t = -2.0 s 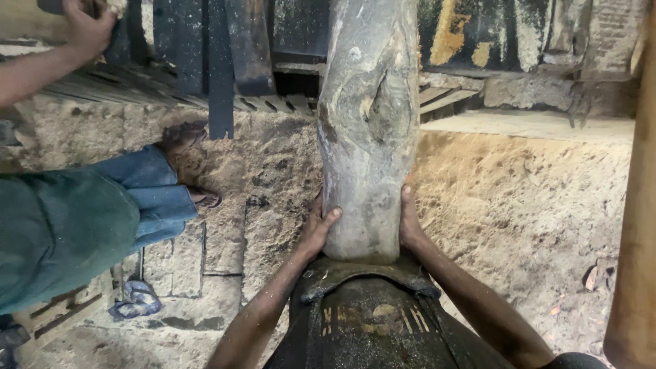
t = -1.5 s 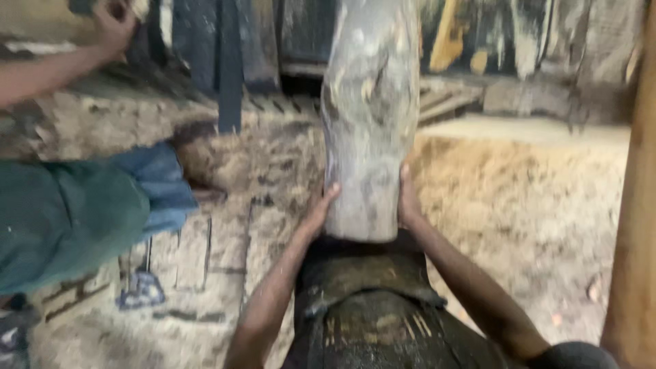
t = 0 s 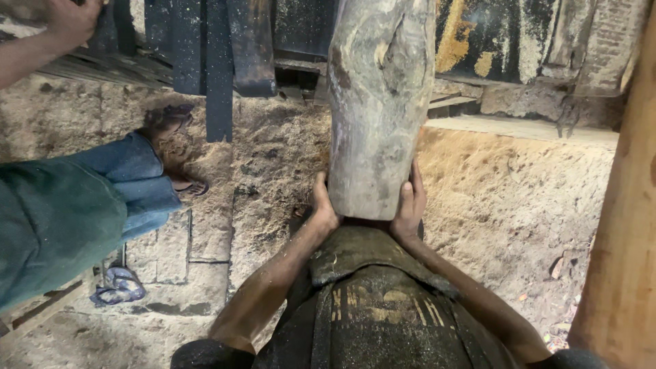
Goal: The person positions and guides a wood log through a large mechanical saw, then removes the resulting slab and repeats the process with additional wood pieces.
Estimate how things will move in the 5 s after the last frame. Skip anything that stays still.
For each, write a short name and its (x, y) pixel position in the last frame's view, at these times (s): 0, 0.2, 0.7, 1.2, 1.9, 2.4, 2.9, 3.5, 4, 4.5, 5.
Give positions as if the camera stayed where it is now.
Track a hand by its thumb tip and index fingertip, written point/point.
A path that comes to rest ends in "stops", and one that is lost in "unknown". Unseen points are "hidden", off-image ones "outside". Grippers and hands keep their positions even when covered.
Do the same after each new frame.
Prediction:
thick grey knotted log: (379, 97) (381, 77) (384, 39) (384, 11) outside outside outside outside outside outside outside
left hand: (322, 172)/(342, 173) (324, 157)/(348, 158) (335, 133)/(356, 132) (342, 107)/(354, 106) (337, 87)/(345, 86) (294, 57)/(295, 55) (320, 121)/(312, 104) (313, 199)/(311, 177) (308, 204)/(305, 184) (311, 202)/(308, 186) (313, 197)/(302, 182)
right hand: (407, 183)/(414, 160) (411, 168)/(418, 146) (422, 135)/(429, 117) (425, 102)/(429, 85) (432, 57)/(431, 44) (438, 32)/(435, 22) (449, 20)/(440, 8) (450, 28)/(442, 17) (455, 5)/outside outside outside

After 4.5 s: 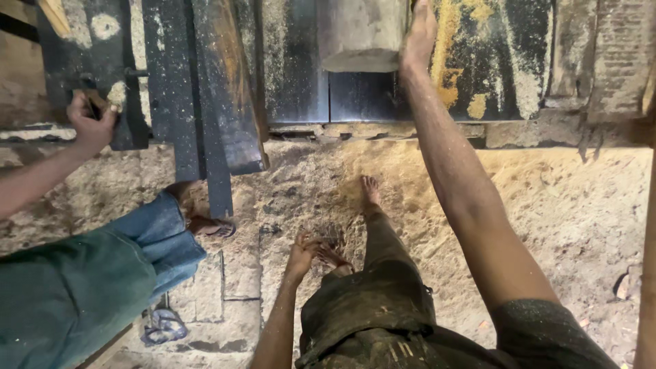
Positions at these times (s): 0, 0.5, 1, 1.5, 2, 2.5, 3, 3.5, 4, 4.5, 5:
thick grey knotted log: (362, 33) (361, 4) outside hidden hidden hidden (494, 169) stops
long purplish-grey bark slab: hidden hidden hidden hidden hidden hidden (420, 160) (472, 194) (439, 166) (417, 152) (380, 262)
left hand: (315, 246)/(311, 229) (316, 242)/(305, 225) (306, 252)/(291, 233) (278, 245)/(280, 229) (284, 263)/(278, 247) (284, 286)/(279, 271) (283, 304)/(276, 291) (265, 314)/(259, 299) (352, 257)/(350, 240) (331, 282)/(330, 266) (332, 283)/(328, 266)
right hand: (425, 7)/(417, 0) outside outside (432, 242)/(424, 257) (403, 255)/(398, 249) (397, 260)/(396, 249) (399, 211)/(440, 190) (440, 248)/(468, 231) (411, 241)/(427, 224) (417, 235)/(424, 210) outside

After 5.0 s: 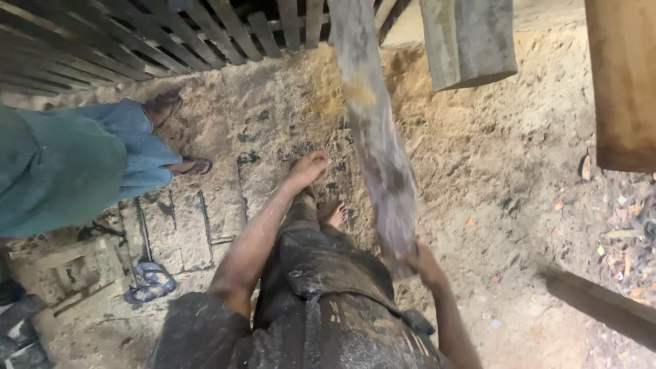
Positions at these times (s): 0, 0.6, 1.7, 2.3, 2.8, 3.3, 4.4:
long purplish-grey bark slab: (374, 138) (375, 175) (385, 40) (389, 14) (351, 33) (321, 104) (326, 77)
left hand: (330, 159)/(325, 152) (360, 134)/(374, 145) (407, 44)/(366, 18) outside (345, 112)/(336, 104) (335, 211)/(332, 207) (332, 166)/(327, 160)
right hand: (401, 256)/(403, 241) (405, 301)/(408, 290) (422, 179)/(437, 172) (421, 123)/(438, 117) (358, 104)/(374, 93) (333, 200)/(352, 174) (333, 140)/(355, 119)

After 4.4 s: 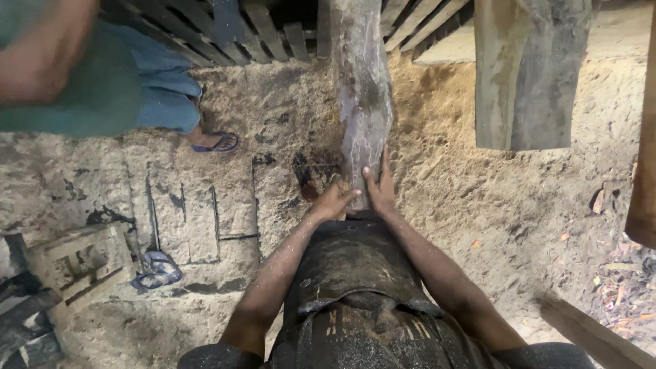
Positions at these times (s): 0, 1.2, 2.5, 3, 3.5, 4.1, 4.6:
long purplish-grey bark slab: (363, 97) outside hidden hidden hidden hidden hidden
narrow brown mottled bark slab: hidden outside outside outside (395, 73) (359, 70) (357, 22)
dark wooden guide block with orange stain: outside outside outside (286, 9) stops
left hand: (358, 192)/(351, 181) (348, 67)/(347, 69) (303, 78)/(313, 82) (338, 105)/(335, 103) (369, 166)/(361, 152) (352, 139)/(344, 129) (346, 73)/(337, 80)
right hand: (365, 169)/(388, 145) (358, 82)/(370, 46) (314, 35)/(326, 9) outside (381, 154)/(404, 131) (365, 122)/(383, 102) (366, 49)/(384, 35)

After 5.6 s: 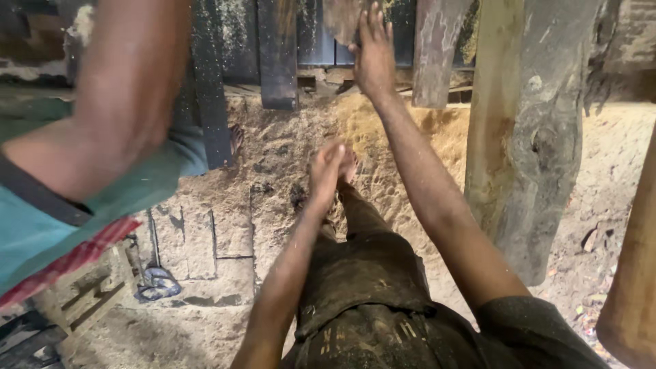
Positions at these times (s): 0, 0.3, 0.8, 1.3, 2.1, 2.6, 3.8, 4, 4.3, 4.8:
long purplish-grey bark slab: (438, 49) (438, 49) (433, 71) (356, 209) (327, 208) (322, 127) (290, 56) (290, 56) hidden hidden
narrow brown mottled bark slab: (344, 18) outside hidden hidden hidden hidden (376, 151) (357, 195) (319, 224) (299, 182)
left hand: (340, 148)/(340, 139) (334, 184)/(336, 177) (340, 204)/(343, 193) (337, 304)/(335, 283) (326, 311)/(325, 288) (320, 218)/(311, 201) (358, 194)/(351, 182) (339, 237)/(332, 222) (315, 285)/(313, 267) (303, 238)/(302, 226)
right hand: (354, 43)/(366, 9) (349, 10)/outside (401, 97)/(425, 72) (343, 285)/(375, 258) (330, 278)/(358, 242) (322, 171)/(353, 136) (366, 206)/(361, 197) (350, 227)/(373, 202) (319, 272)/(341, 243) (302, 202)/(325, 166)

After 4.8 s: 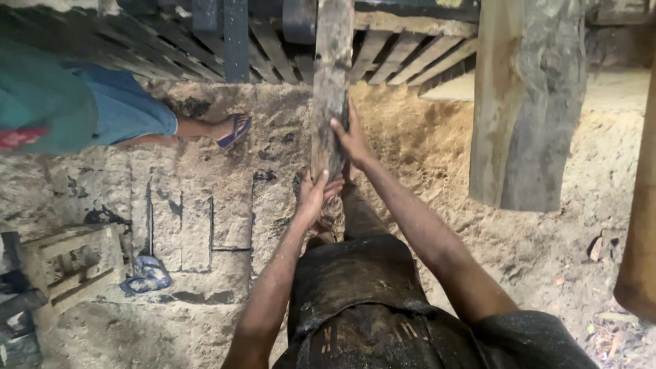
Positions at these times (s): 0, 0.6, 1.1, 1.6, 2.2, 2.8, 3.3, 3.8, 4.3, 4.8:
thick grey knotted log: (528, 103) (528, 103) (528, 103) (528, 103) (528, 103) (528, 103) (528, 103) (528, 103) (528, 103) (504, 101)
narrow brown mottled bark slab: (331, 87) (327, 3) outside outside outside hidden hidden hidden hidden hidden
dark wooden guide block with orange stain: (299, 21) (299, 21) (299, 21) (299, 21) (298, 17) (311, 9) (330, 32) outside outside outside
long thin dark spacer strip: (236, 41) (236, 41) (236, 41) (236, 41) (236, 41) (251, 29) (298, 41) outside hidden hidden
left hand: (326, 171)/(323, 165) (323, 49)/(325, 55) (327, 48)/(325, 42) (331, 129)/(334, 123) (312, 78)/(294, 84) (275, 105)/(245, 84) (296, 125)/(289, 115) (229, 50)/(238, 44) (350, 135)/(357, 140) (480, 174)/(456, 159)
right hand: (329, 121)/(351, 95) (331, 58)/(336, 40) (332, 59)/(335, 34) (334, 36)/(342, 21) (341, 138)/(341, 126) (316, 46)/(331, 29) (331, 98)/(348, 75) (317, 18)/outside (485, 163)/(486, 163) (540, 166)/(515, 166)

